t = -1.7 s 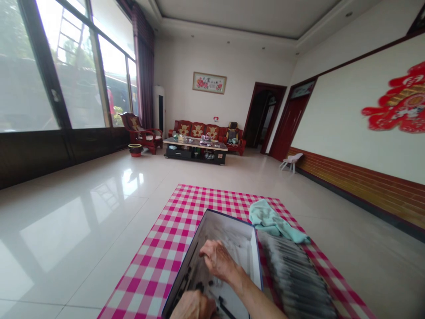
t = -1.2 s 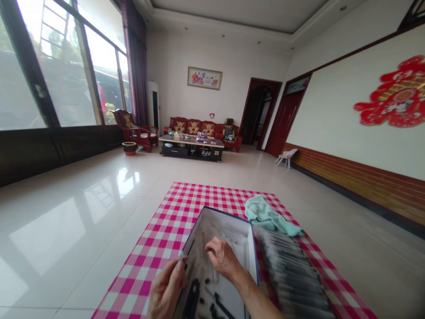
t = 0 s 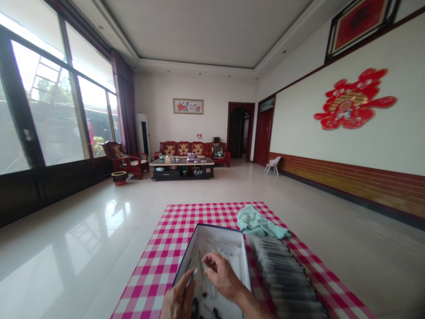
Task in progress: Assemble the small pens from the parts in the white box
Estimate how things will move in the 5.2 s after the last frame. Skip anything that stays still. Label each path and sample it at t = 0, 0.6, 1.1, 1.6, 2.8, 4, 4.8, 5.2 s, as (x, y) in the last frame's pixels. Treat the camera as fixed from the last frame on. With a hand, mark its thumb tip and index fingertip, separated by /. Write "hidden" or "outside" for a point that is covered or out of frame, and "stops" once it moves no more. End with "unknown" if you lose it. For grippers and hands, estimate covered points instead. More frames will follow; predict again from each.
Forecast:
clear pen barrel: (192, 275) (199, 285) (198, 290) (198, 290) (203, 293) outside outside hidden
clear pen cap: (203, 263) (206, 278) (206, 284) (204, 283) (211, 285) hidden hidden hidden
left hand: (192, 281)/(195, 271) (196, 290)/(206, 279) (197, 292)/(201, 299) (199, 289)/(199, 309) (201, 295)/(202, 273) (199, 294)/(200, 273) (199, 296)/(201, 281) (194, 307)/(198, 296)
right hand: (209, 270)/(203, 264) (214, 282)/(205, 279) (211, 288)/(203, 283) (208, 276)/(207, 279) (209, 289)/(206, 286) outside unknown

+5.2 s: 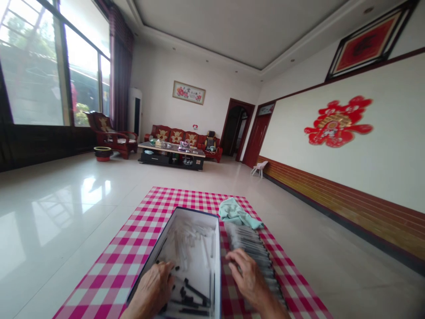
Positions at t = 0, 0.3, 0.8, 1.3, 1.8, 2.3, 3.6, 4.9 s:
clear pen barrel: (212, 246) (204, 246) (189, 247) (174, 249) (170, 248) (177, 248) (185, 238) (179, 227)
black ink refill: (210, 285) (210, 285) hidden hidden hidden (195, 255) (191, 235) hidden
left hand: (169, 275)/(173, 267) (168, 278)/(173, 270) (174, 260)/(182, 245) (172, 259)/(177, 240) (170, 250)/(173, 244) (177, 253)/(182, 242) (188, 239)/(193, 237) (179, 229)/(183, 225)
right hand: (233, 264)/(225, 262) (196, 244)/(196, 240) (199, 252)/(194, 249) (189, 267)/(183, 262) (195, 287)/(190, 288) (200, 244)/(199, 244) (197, 229)/(196, 231) unknown

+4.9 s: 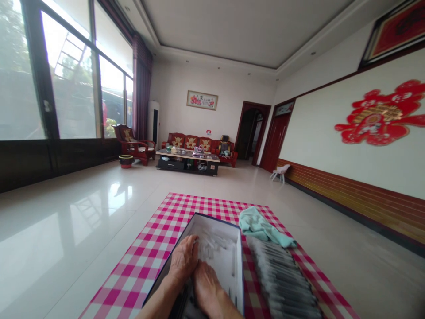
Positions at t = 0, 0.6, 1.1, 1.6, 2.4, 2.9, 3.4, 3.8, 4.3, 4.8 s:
clear pen barrel: (194, 241) (199, 243) (203, 242) (202, 242) (193, 247) (192, 246) (192, 248) (191, 247) (208, 228) (193, 232)
small black pen end piece: hidden (203, 243) (208, 241) (206, 241) (213, 243) (211, 242) (211, 244) (210, 244) hidden hidden
left hand: (195, 243)/(199, 239) (200, 244)/(204, 244) (204, 244)/(209, 245) (204, 242)/(208, 248) (208, 247)/(212, 251) (205, 247)/(211, 247) (206, 248)/(210, 252) (205, 248)/(209, 254) (201, 235)/(200, 239) (197, 227)/(198, 230)

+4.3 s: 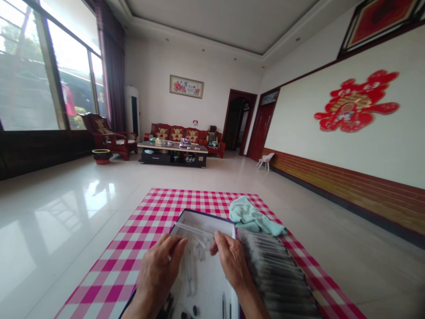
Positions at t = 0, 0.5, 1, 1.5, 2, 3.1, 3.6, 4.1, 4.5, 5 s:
clear pen barrel: (194, 230) (176, 238) (175, 230) (163, 229) (170, 226) (189, 249) (191, 252) (193, 248) (194, 246) (194, 244)
left hand: (185, 241)/(185, 244) (179, 232)/(181, 233) (177, 234)/(178, 229) (169, 229)/(168, 223) (171, 233)/(172, 224) (188, 251)/(197, 247) (195, 252)/(197, 266) (193, 251)/(196, 261) (188, 255)/(197, 250) (189, 250)/(198, 238)
right hand: (217, 230)/(211, 251) (198, 241)/(193, 268) (204, 299)/(193, 302) (218, 257)/(209, 257) (194, 245)/(190, 245) (209, 244)/(198, 241) (203, 243)/(198, 239) (202, 237)/(199, 236) (201, 236)/(199, 234) (201, 234)/(200, 226)

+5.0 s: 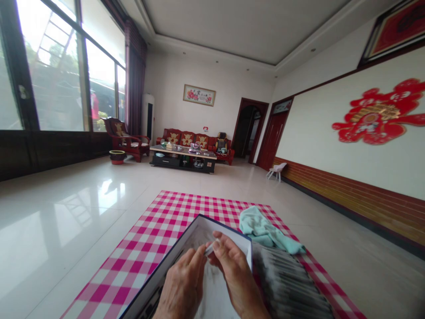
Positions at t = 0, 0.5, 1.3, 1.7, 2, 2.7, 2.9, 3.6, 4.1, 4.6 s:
clear pen barrel: (206, 253) (225, 240) (282, 272) hidden hidden hidden hidden hidden hidden hidden
clear pen cap: (212, 247) (238, 223) hidden hidden hidden hidden hidden hidden hidden hidden
clear pen barrel: hidden (241, 286) (241, 286) (241, 286) (238, 294) (206, 251) (203, 251) (193, 247) (201, 253) (205, 262)
black ink refill: hidden hidden outside outside outside outside (232, 318) (229, 284) (227, 264) (221, 251)
left hand: (200, 259)/(210, 246) (203, 255)/(194, 226) (190, 245)/(191, 229) (191, 247)/(194, 231) (191, 246)/(195, 233) (209, 265)/(210, 248) (204, 258)/(208, 260) (196, 252)/(201, 245) (204, 254)/(208, 248) (208, 265)/(215, 258)
right hand: (215, 242)/(212, 234) (232, 226)/(230, 221) (292, 280)/(278, 273) (255, 273)/(242, 273) (244, 300)/(237, 301) (210, 249)/(208, 246) (205, 250)/(204, 249) outside (226, 251)/(225, 239) (228, 242)/(227, 241)

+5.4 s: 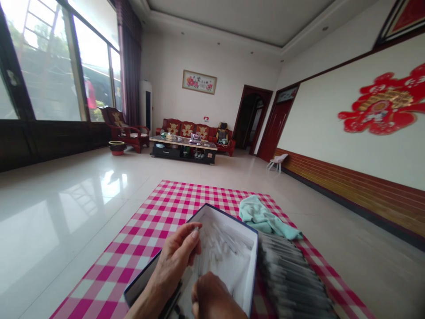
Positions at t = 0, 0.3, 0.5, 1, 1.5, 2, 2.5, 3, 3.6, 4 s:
clear pen barrel: (193, 236) (198, 237) (199, 237) (204, 240) (206, 244) (206, 245) (205, 247) (206, 246) (208, 247) (187, 255)
small black pen end piece: hidden hidden (202, 258) (212, 238) (213, 241) (212, 242) (213, 244) (212, 244) (214, 245) hidden
left hand: (201, 231)/(202, 227) (204, 236)/(205, 234) (205, 237)/(206, 233) (210, 242)/(211, 239) (211, 244)/(212, 243) (209, 247)/(213, 246) (210, 247)/(212, 252) (208, 246)/(213, 249) (210, 247)/(214, 254) (211, 249)/(215, 258)
right hand: (205, 306)/(195, 298) (203, 302)/(192, 301) (207, 267)/(198, 261) (220, 233)/(216, 231) (218, 236)/(213, 236) (215, 239)/(211, 238) (215, 240)/(211, 240) (216, 243)/(212, 242) (218, 240)/(216, 250) (216, 238)/(216, 256)

